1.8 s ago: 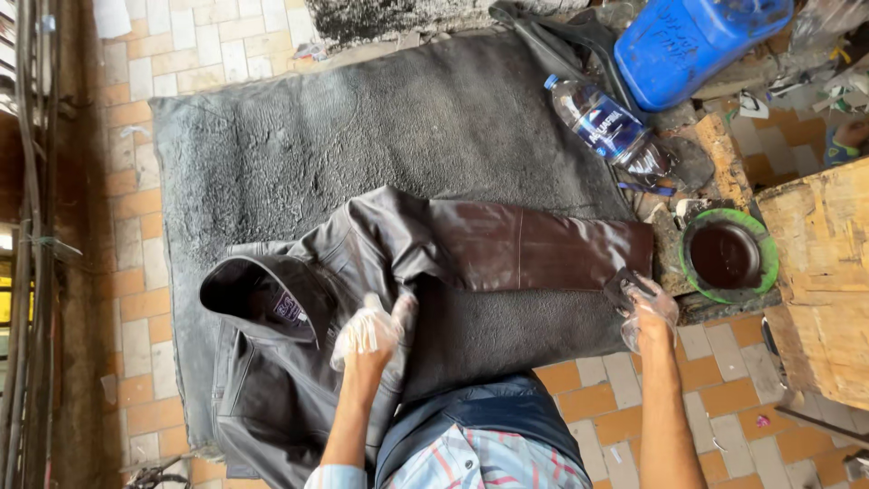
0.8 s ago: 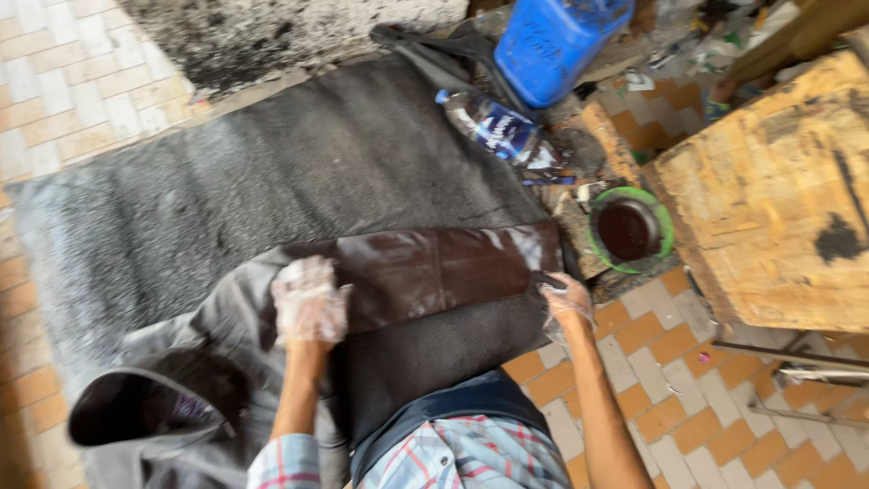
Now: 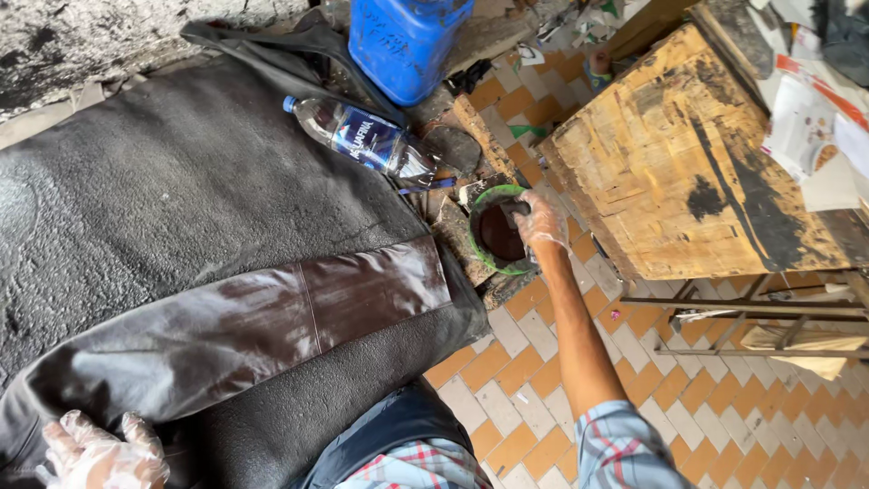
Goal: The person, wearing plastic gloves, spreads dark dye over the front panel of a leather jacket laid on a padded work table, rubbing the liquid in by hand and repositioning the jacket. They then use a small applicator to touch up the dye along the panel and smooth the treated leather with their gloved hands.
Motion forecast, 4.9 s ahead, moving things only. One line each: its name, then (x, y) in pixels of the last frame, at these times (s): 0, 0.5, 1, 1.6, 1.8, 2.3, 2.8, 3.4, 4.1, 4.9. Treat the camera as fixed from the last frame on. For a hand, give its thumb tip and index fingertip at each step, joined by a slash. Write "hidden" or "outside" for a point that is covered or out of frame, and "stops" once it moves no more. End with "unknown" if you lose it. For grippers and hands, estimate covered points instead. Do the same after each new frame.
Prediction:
dark brown leather jacket: (122, 387) (124, 412) (128, 435) (117, 431) (124, 436) (143, 430) (136, 440) (136, 432) (76, 457) (117, 454)
dark dye-stained sponge: (515, 209) (518, 202) (459, 215) (359, 258) (323, 274) hidden hidden hidden (108, 350) (89, 376)
left hand: (117, 396)/(54, 400) (98, 439)/(37, 445) (24, 396)/outside (17, 374)/(32, 381) (28, 377)/(43, 379) (59, 378)/(61, 386) (54, 383)/(49, 373) (48, 379)/(42, 379) (20, 453)/outside outside
right hand: (513, 216)/(520, 197) (509, 204)/(514, 188) (459, 224)/(463, 203) (236, 305)/(223, 302) (321, 279)/(313, 264) (216, 295)/(210, 301) (76, 354)/(40, 359) (105, 355)/(97, 345) (124, 354)/(96, 345) (101, 368)/(76, 376)

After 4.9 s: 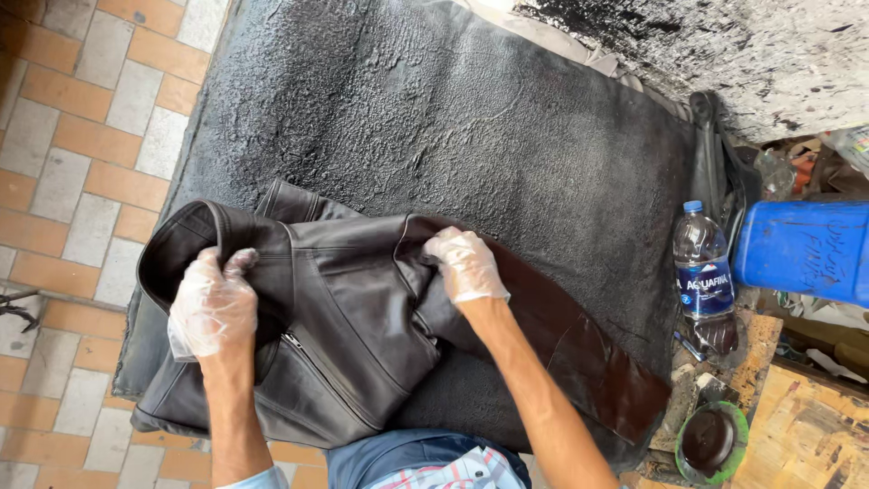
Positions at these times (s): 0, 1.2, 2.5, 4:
dark dye-stained sponge: (430, 255) (430, 246) (408, 291) (513, 371)
left hand: (246, 247)/(221, 254) (397, 285)/(388, 300) (395, 281)/(401, 283) (383, 277)/(379, 291)
right hand: (440, 258)/(427, 248) (432, 258)/(421, 243) (413, 317)/(412, 295) (513, 372)/(506, 363)

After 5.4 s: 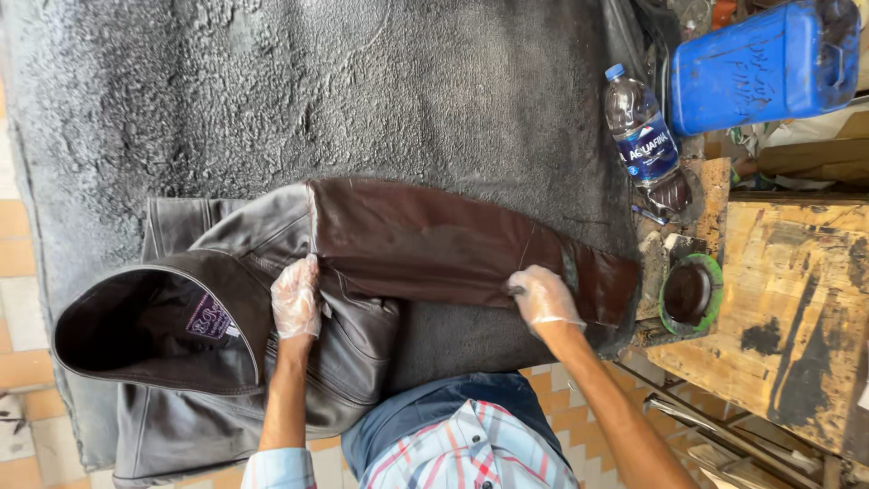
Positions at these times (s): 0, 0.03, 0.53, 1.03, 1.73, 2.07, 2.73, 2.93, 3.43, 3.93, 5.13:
dark brown leather jacket: (326, 292) (324, 292) (323, 291) (322, 289) (323, 289) (315, 287) (319, 293) (318, 288) (311, 286) (299, 291) (295, 296)
dark dye-stained sponge: (516, 288) (522, 287) hidden hidden hidden (460, 199) (460, 196) (493, 210) (565, 242) (623, 268) (629, 248)
left hand: (312, 252)/(319, 262) (313, 252)/(320, 264) (314, 265)/(321, 279) (311, 268)/(315, 283) (315, 205)/(302, 217) (313, 203)/(297, 224) (314, 210)/(294, 235) (311, 212)/(292, 235) (304, 210)/(287, 232) (293, 209)/(279, 236) (253, 231)/(252, 255)
right hand: (510, 288)/(503, 284) (516, 288)/(508, 282) (431, 255)/(425, 252) (398, 223)/(390, 226) (526, 253)/(516, 247) (447, 220)/(451, 196) (448, 213)/(445, 195) (353, 228)/(342, 220) (510, 256)/(507, 245) (588, 273)/(587, 261) (567, 272)/(576, 257)

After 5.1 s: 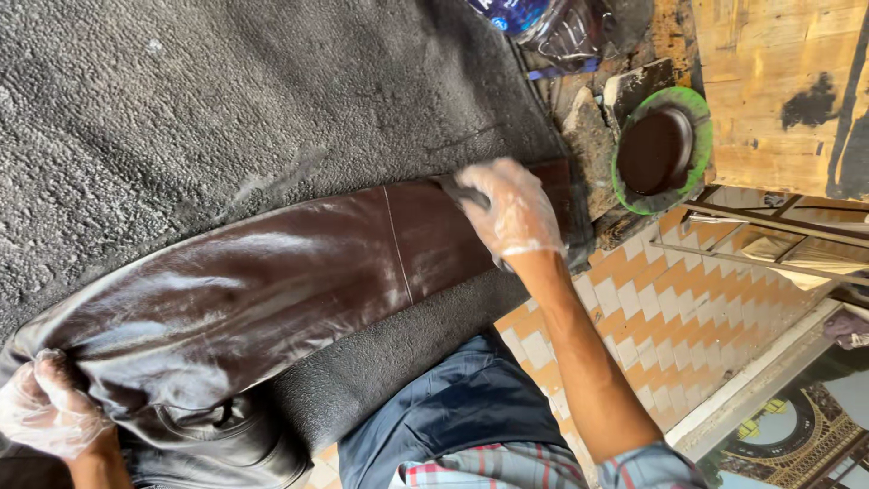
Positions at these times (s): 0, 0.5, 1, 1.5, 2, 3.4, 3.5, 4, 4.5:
dark brown leather jacket: (210, 346) (203, 367) (209, 381) stops
dark dye-stained sponge: (466, 193) (422, 116) stops
small blue blade-like applicator: (562, 69) (562, 69) (552, 86) (413, 201) (507, 230) (516, 243) (515, 244) (493, 247) (357, 240)
left hand: (49, 362)/(77, 380) outside/(14, 419) (352, 305)/(334, 287) (348, 306)/(343, 291) (342, 305)/(337, 293) (435, 313)/(445, 283) (435, 313)/(444, 283) (401, 319)/(407, 293) (349, 289)/(343, 263)
right hand: (460, 205)/(461, 180) (557, 106)/(555, 77) (573, 101)/(577, 79) (448, 223)/(426, 199) (522, 252)/(517, 227) (516, 269)/(514, 249) (516, 271)/(515, 250) (500, 269)/(497, 251) (380, 251)/(370, 239)

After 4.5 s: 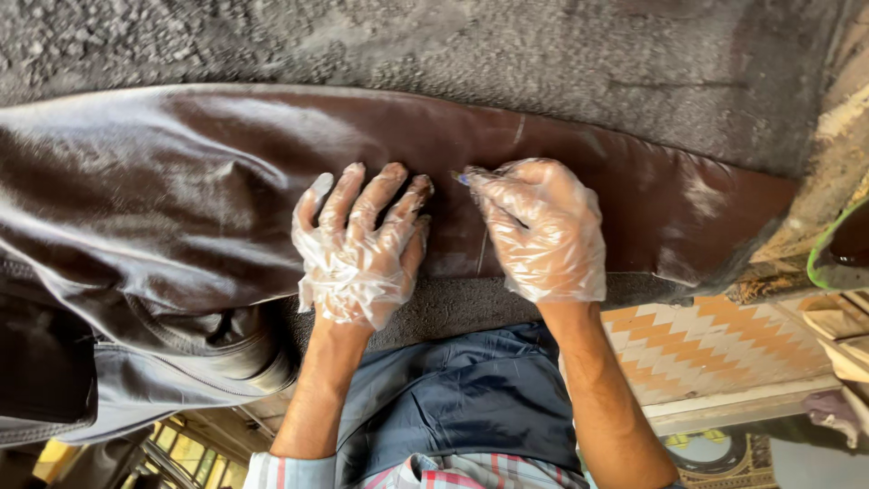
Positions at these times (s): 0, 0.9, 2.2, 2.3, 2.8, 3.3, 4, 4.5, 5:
small blue blade-like applicator: (474, 183) (442, 183) (445, 183) (444, 185) (445, 183) (444, 182) (442, 187) (445, 181) (516, 140)
right hand: (480, 191)/(475, 172) (458, 190)/(456, 179) (465, 194)/(458, 173) (462, 193)/(457, 177) (469, 196)/(458, 172) (468, 197)/(456, 171) (466, 198)/(454, 175) (466, 195)/(453, 170) (529, 151)/(536, 135)

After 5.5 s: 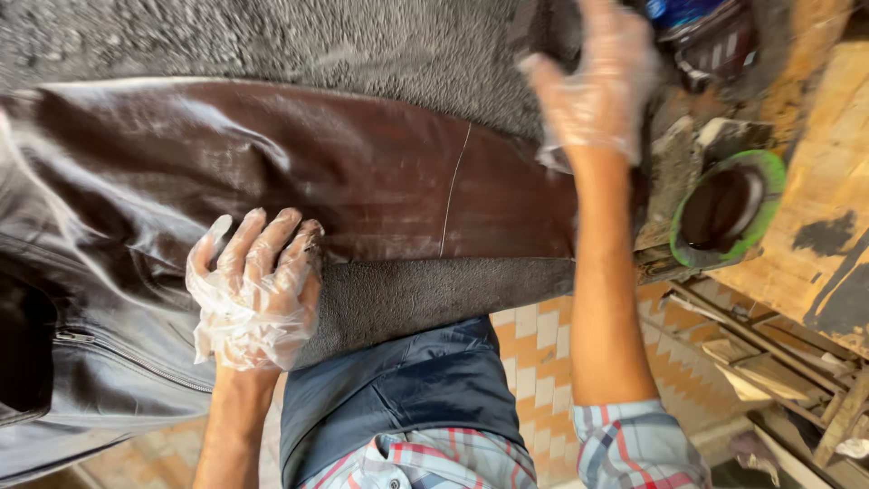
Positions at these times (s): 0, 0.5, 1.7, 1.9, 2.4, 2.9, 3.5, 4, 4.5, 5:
dark dye-stained sponge: (546, 33) (514, 5) (590, 235) (492, 222) (426, 230) (425, 228) (428, 225) (418, 231) (439, 227) (458, 224)
small blue blade-like applicator: (529, 110) (603, 64) stops
left hand: (305, 259)/(313, 227) (308, 244)/(310, 209) (352, 227)/(352, 193) (368, 230)/(373, 201) (368, 222)/(377, 177) (372, 222)/(379, 180) (374, 223)/(380, 180) (373, 222)/(378, 178) (375, 226)/(380, 176) (377, 229)/(402, 181)
right hand: (531, 72)/(582, 5) (471, 36)/outside (593, 247)/(589, 222) (481, 231)/(490, 199) (431, 241)/(402, 194) (434, 246)/(403, 185) (436, 248)/(402, 186) (433, 238)/(403, 175) (431, 245)/(401, 181) (463, 249)/(459, 167)

